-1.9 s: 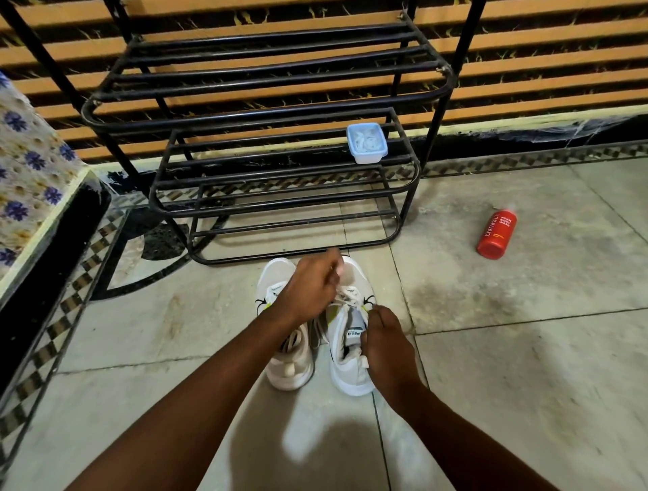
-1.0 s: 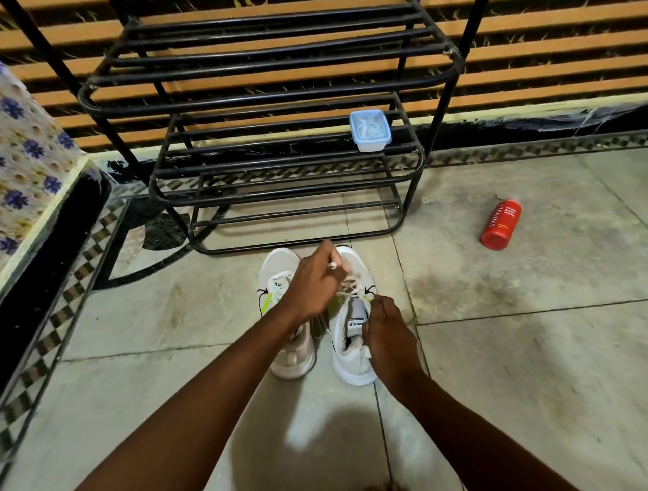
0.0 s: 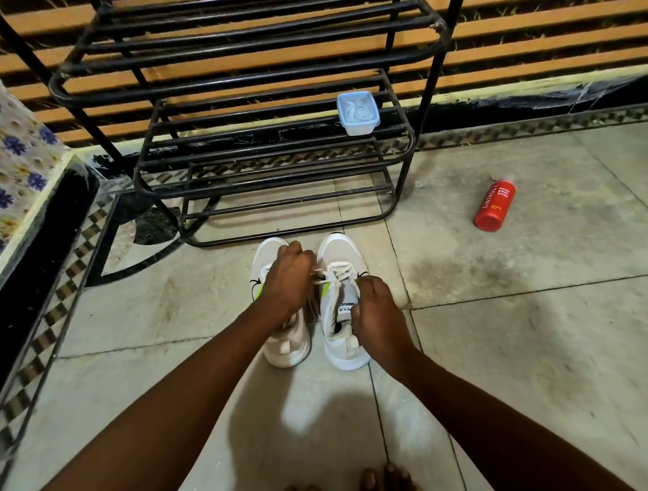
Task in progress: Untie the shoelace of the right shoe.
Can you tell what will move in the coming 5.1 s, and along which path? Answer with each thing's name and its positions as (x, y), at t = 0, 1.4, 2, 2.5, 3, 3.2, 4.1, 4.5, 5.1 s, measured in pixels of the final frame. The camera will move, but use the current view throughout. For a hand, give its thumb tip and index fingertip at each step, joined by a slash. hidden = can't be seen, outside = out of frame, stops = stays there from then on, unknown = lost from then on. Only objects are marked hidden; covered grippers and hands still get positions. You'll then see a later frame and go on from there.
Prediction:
white shoelace: (334, 273) (344, 271) (344, 277) (351, 275) (358, 275) (374, 268) (365, 270) (357, 279) (384, 253)
left hand: (304, 274)/(311, 271) (353, 320)/(331, 278) (354, 323)/(334, 278) (353, 323)/(336, 274) (353, 323)/(339, 272) (352, 325)/(335, 277) stops
right hand: (360, 311)/(359, 285) (349, 274)/(348, 275) (349, 270)/(358, 278) (362, 265)/(367, 274) (377, 260)/(374, 270) (403, 253)/(398, 257) (382, 243)/(380, 260) (371, 282)/(374, 274) (401, 225)/(398, 230)

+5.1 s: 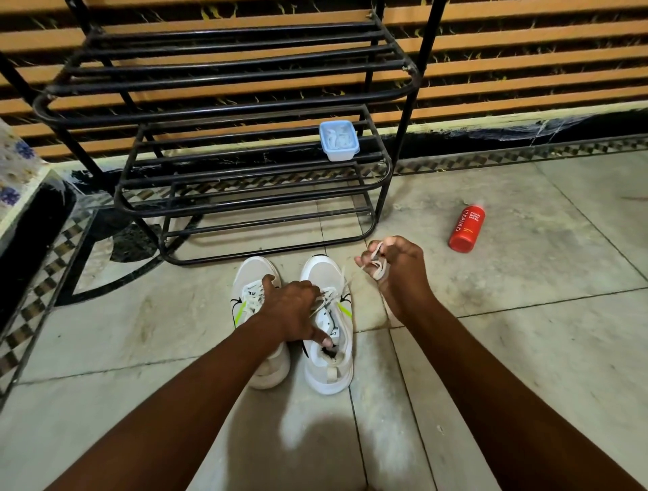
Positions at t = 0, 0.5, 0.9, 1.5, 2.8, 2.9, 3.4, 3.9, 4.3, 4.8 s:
white shoelace: (362, 273) (336, 296) (357, 276) (334, 302) (325, 297) (325, 297) (335, 294) (327, 292) (335, 295) (326, 290)
left hand: (334, 343)/(317, 300) (334, 344)/(317, 302) (333, 344)/(315, 301) (335, 345)/(316, 302) (298, 313)/(301, 303) (304, 309)/(310, 302) (326, 297)/(325, 286) (309, 283)/(303, 273) (324, 287)/(325, 286) (313, 268)/(318, 275)
right hand: (379, 247)/(376, 252) (360, 297)/(352, 300) (387, 262)/(387, 264) (342, 321)/(340, 305) (342, 336)/(344, 314) (342, 336)/(342, 313) (340, 321)/(340, 313) (347, 330)/(342, 314) (349, 332)/(341, 311) (350, 343)/(341, 312)

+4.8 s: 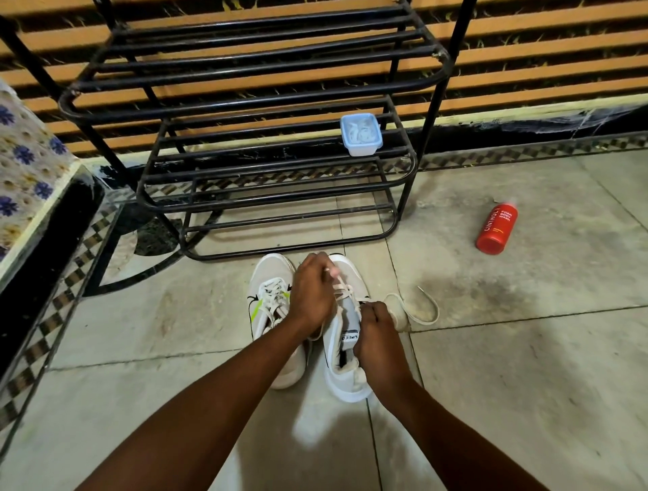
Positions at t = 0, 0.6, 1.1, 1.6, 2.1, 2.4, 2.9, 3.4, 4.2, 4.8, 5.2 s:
white shoelace: (343, 291) (345, 294) (343, 295) (336, 294) (331, 296) (332, 298) (319, 287) (334, 297) (351, 298) (340, 292) (341, 297)
left hand: (330, 267)/(335, 275) (331, 288)/(336, 282) (327, 291)/(333, 289) (314, 265)/(326, 259) (318, 260)/(327, 267) (322, 293)/(331, 291) (296, 243)/(304, 243) (323, 288)/(333, 290) (342, 294)/(337, 287) (326, 286)/(326, 272) (348, 313)/(333, 293)
right hand: (368, 346)/(359, 314) (367, 351)/(363, 327) (366, 352)/(364, 327) (370, 340)/(365, 326) (369, 347)/(366, 330) (368, 343)/(365, 328) (368, 341)/(366, 324) (365, 348)/(363, 322) (364, 333)/(364, 309) (360, 332)/(363, 306) (347, 303)/(345, 290)

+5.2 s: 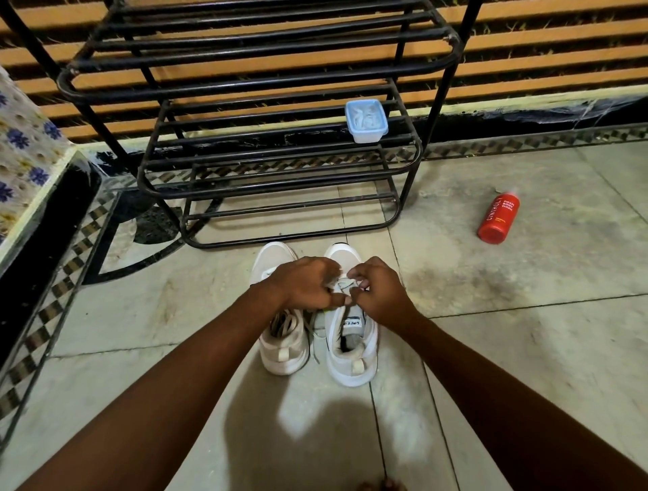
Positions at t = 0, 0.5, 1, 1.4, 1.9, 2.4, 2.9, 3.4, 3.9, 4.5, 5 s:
white shoelace: (345, 284) (342, 284) (340, 285) (342, 284) (347, 280) (347, 282) (349, 282) (354, 277) (359, 277) (352, 280) (365, 269)
left hand: (353, 300)/(337, 281) (343, 311)/(336, 273) (340, 313)/(337, 266) (339, 313)/(336, 278) (338, 310)/(336, 266) stops
right hand: (351, 290)/(348, 278) (352, 289)/(343, 292) (349, 296)/(347, 289) (349, 282)/(345, 279) (357, 283)/(354, 275) (357, 278)/(351, 280) (360, 278)/(359, 282) (362, 271)/(367, 274) (372, 240)/(375, 250) (371, 271)/(361, 272) (399, 252)/(388, 247)

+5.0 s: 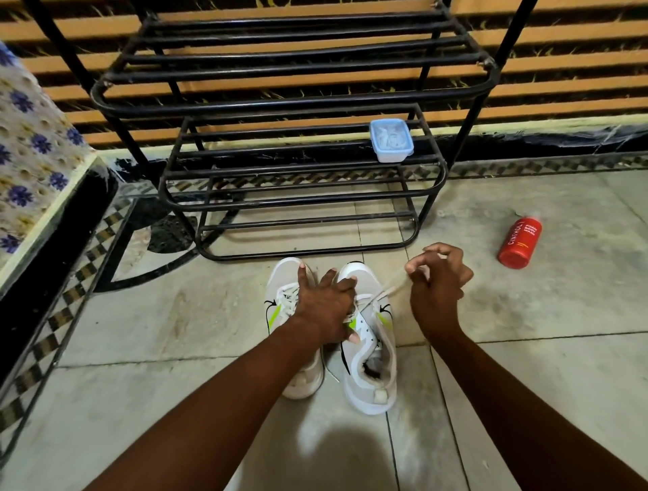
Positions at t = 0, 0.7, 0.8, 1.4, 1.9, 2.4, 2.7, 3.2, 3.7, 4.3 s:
white shoelace: (385, 292) (377, 305) (380, 303) (416, 295) (381, 304) (406, 295) (411, 294) (382, 310) (375, 309) (377, 310)
left hand: (355, 336)/(352, 289) (355, 336)/(355, 284) (354, 336)/(355, 284) (354, 336)/(355, 281) (352, 335)/(355, 283) (352, 336)/(353, 281) (352, 337)/(353, 281) (353, 334)/(365, 294) stops
right hand: (420, 276)/(411, 270) (404, 305)/(401, 310) (406, 297)/(402, 302) (449, 246)/(454, 247) (401, 311)/(413, 308) (435, 266)/(454, 294) (428, 253)/(425, 277) (391, 322)/(390, 303) (370, 309)/(389, 307) (379, 307)/(393, 323)

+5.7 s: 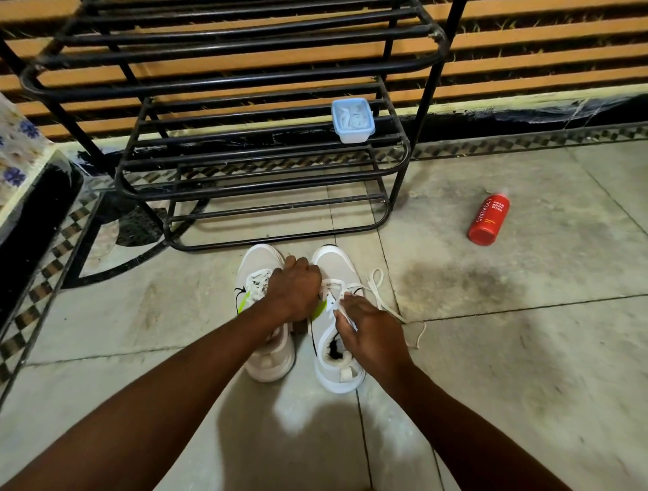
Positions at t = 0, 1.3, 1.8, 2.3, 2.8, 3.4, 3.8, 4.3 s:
white shoelace: (334, 286) (325, 279) (338, 284) (336, 289) (323, 235) (335, 286) (335, 283) (317, 244)
left hand: (316, 293)/(310, 281) (313, 243)/(316, 256) (335, 263)/(339, 263) (313, 284)/(319, 283) (304, 188)/(314, 202) (319, 286)/(315, 272) (310, 285)/(316, 278) (293, 219)/(303, 232)

